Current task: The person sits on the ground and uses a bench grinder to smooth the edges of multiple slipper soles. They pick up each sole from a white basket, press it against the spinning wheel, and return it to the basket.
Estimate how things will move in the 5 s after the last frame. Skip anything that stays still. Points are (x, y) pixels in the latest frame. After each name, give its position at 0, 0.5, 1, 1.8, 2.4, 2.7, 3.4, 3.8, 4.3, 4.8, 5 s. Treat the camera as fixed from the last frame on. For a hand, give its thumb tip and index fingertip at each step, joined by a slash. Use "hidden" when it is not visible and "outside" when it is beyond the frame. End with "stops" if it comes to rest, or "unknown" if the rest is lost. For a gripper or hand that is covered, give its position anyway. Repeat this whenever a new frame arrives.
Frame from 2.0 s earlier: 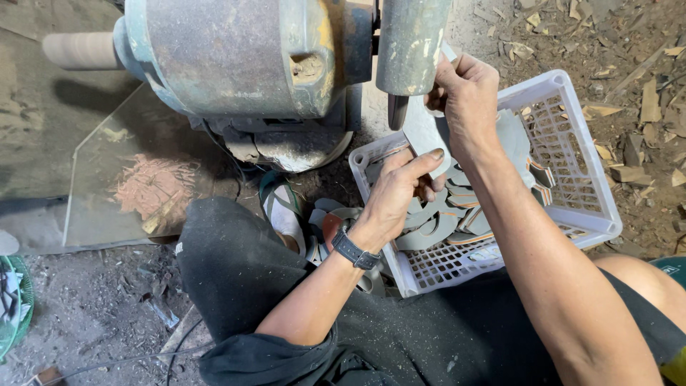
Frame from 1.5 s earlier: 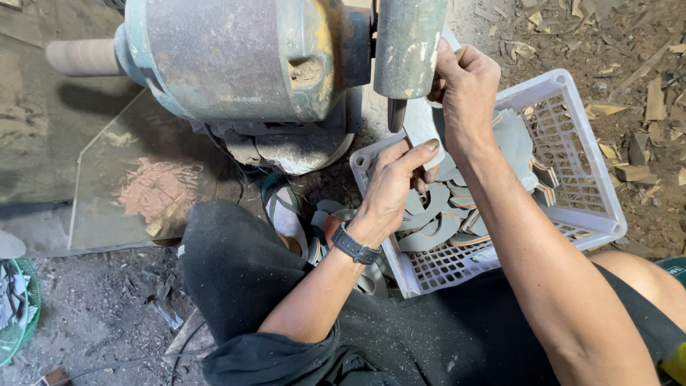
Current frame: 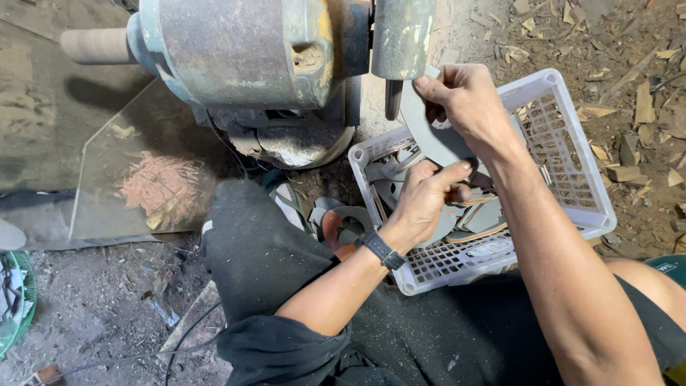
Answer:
gray curved sole piece with orange edge stripe: (422, 129) (436, 128) (465, 149) (467, 134) (445, 128) (443, 129) (428, 122) (424, 120) stops
left hand: (466, 166)/(471, 172) (505, 145)/(519, 151) (441, 193)/(431, 191) (432, 182)/(423, 181) (430, 169)/(444, 154) (414, 157)/(440, 151) (419, 149)/(427, 146) (412, 147)/(423, 144) (409, 148)/(420, 138) stops
right hand: (414, 78)/(420, 98) (418, 93)/(422, 99) (434, 139)/(434, 136) (518, 101)/(505, 104) (482, 99)/(466, 85) (479, 99)/(463, 88) (451, 107)/(451, 95) (443, 104)/(443, 94) (439, 103)/(439, 94) stops

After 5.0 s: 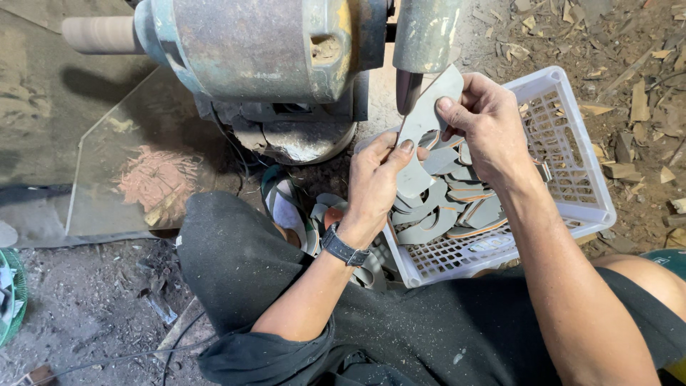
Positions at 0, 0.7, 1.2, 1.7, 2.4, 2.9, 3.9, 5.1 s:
gray curved sole piece with orange edge stripe: (422, 119) (435, 136) (438, 164) (382, 264) hidden hidden hidden hidden
gray curved sole piece with orange edge stripe: hidden hidden hidden hidden (411, 195) (443, 177) (418, 132) (422, 117)
left hand: (410, 145)/(420, 136) (427, 179)/(426, 163) (423, 183)/(438, 167) (359, 272)/(372, 257) (392, 227)/(391, 211) (407, 205)/(396, 188) (444, 156)/(455, 158) (443, 130)/(453, 128)
right hand: (439, 101)/(438, 91) (453, 121)/(438, 108) (474, 113)/(454, 121) (429, 201)/(434, 187) (405, 185)/(414, 186) (451, 161)/(458, 157) (424, 102)/(415, 104) (427, 71)/(420, 79)

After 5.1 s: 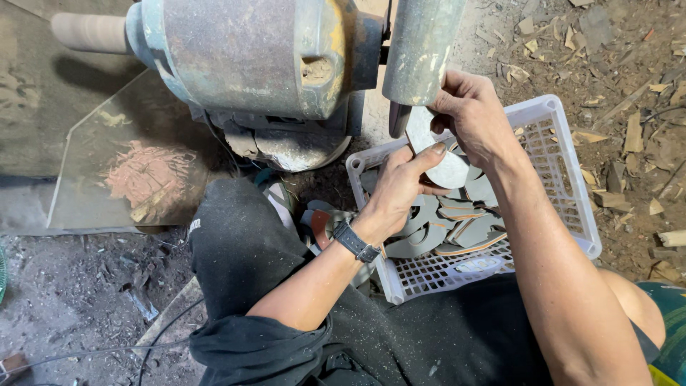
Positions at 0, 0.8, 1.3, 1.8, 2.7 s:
gray curved sole piece with orange edge stripe: (420, 134) (416, 139) (410, 151) (429, 155) (428, 148)
left hand: (439, 149)/(450, 147) (435, 158)/(446, 157) (435, 176)/(446, 175) (437, 198)/(424, 201) (417, 176)/(430, 166)
right hand: (427, 89)/(420, 96) (422, 99)/(416, 107) (417, 119)/(409, 124) (451, 133)/(432, 138) (424, 115)/(415, 108)

